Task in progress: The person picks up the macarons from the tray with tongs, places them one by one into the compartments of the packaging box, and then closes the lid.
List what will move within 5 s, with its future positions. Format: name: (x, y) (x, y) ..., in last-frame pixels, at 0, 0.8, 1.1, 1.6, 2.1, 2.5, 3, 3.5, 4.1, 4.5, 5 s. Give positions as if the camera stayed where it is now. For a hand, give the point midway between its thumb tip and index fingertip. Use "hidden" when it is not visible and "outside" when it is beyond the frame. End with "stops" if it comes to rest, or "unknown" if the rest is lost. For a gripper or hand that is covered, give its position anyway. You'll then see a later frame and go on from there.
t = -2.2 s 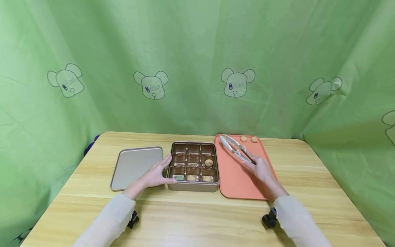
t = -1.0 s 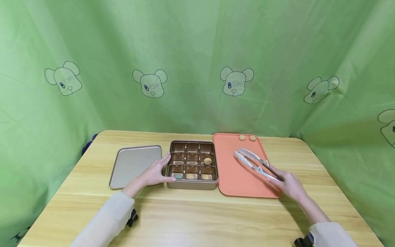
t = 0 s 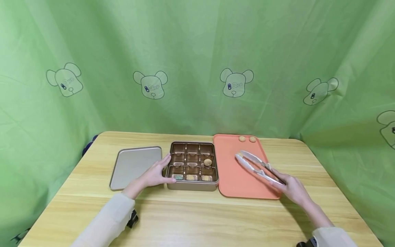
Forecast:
white and metal tongs: (262, 169) (234, 163) (228, 163) (241, 160) (252, 159) (258, 158) (254, 152) (254, 152) (249, 155) (245, 157) (239, 158)
round tan macaron: (239, 156) (203, 150) (193, 165) stops
round tan macaron: (242, 139) (242, 139) (242, 139) (242, 139) (242, 139) (242, 139) (242, 139) (239, 140) (229, 142) (221, 141) (207, 149)
right hand: (279, 174) (251, 166) (245, 166) (256, 163) (266, 162) (271, 160) (267, 155) (265, 155) (264, 159) (260, 161) (254, 161)

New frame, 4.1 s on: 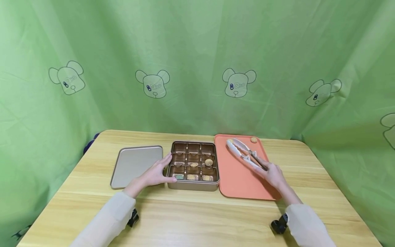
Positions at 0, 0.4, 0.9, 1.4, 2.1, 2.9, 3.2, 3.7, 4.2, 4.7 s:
white and metal tongs: (250, 156) (246, 157) (240, 158) (248, 155) (262, 154) (259, 154) (261, 154) (259, 154) (255, 155) (242, 155)
round tan macaron: (230, 142) (223, 141) (209, 149) (207, 154) stops
round tan macaron: (254, 139) (254, 139) (254, 139) (254, 139) (254, 139) (248, 139) (247, 140) (244, 141) (236, 138) (218, 138)
right hand: (265, 160) (261, 162) (255, 162) (262, 159) (275, 157) (272, 157) (273, 157) (271, 157) (269, 159) (256, 159)

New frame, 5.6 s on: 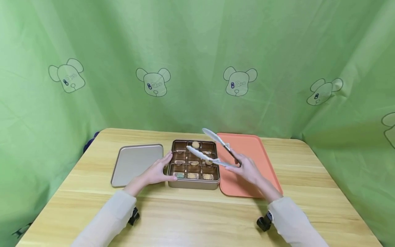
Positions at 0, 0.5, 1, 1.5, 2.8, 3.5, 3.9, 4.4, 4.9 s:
white and metal tongs: (223, 154) (229, 150) (250, 155) (267, 157) (298, 168) (299, 169) stops
right hand: (237, 156) (243, 153) (263, 158) (280, 161) (309, 175) (314, 171) (295, 163) (258, 163) (210, 174)

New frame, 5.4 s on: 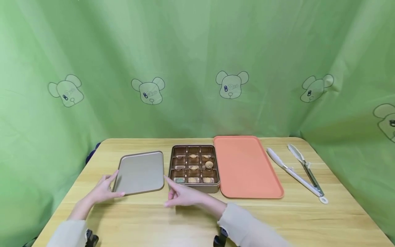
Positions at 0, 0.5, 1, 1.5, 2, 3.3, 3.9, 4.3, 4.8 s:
square metal lid: (140, 173) (139, 174) (139, 173) (135, 175) (135, 175) (144, 154) (173, 144) (186, 151) (189, 156)
left hand: (132, 181) (129, 185) (128, 186) (123, 186) (122, 189) (129, 167) (154, 157) (166, 162) (168, 154)
right hand: (175, 188) (163, 185) (168, 185) (167, 181) (167, 181) (182, 163) (214, 153) (227, 142) (231, 145)

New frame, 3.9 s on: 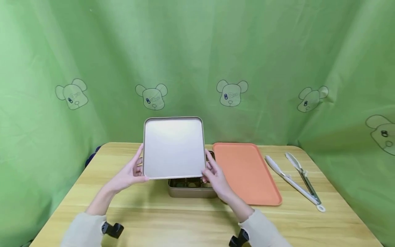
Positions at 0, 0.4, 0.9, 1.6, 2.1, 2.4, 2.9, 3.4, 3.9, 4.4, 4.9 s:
square metal lid: (174, 148) (187, 154) (189, 159) (192, 161) (193, 161) (192, 163) stops
left hand: (156, 160) (167, 164) (169, 157) (175, 164) (174, 158) (175, 161) (174, 162) (176, 164) (179, 167) (181, 163) (181, 164)
right hand: (213, 157) (227, 147) (230, 150) (232, 155) (232, 158) (230, 161) (229, 164) (227, 166) (229, 170) (229, 169) (227, 167)

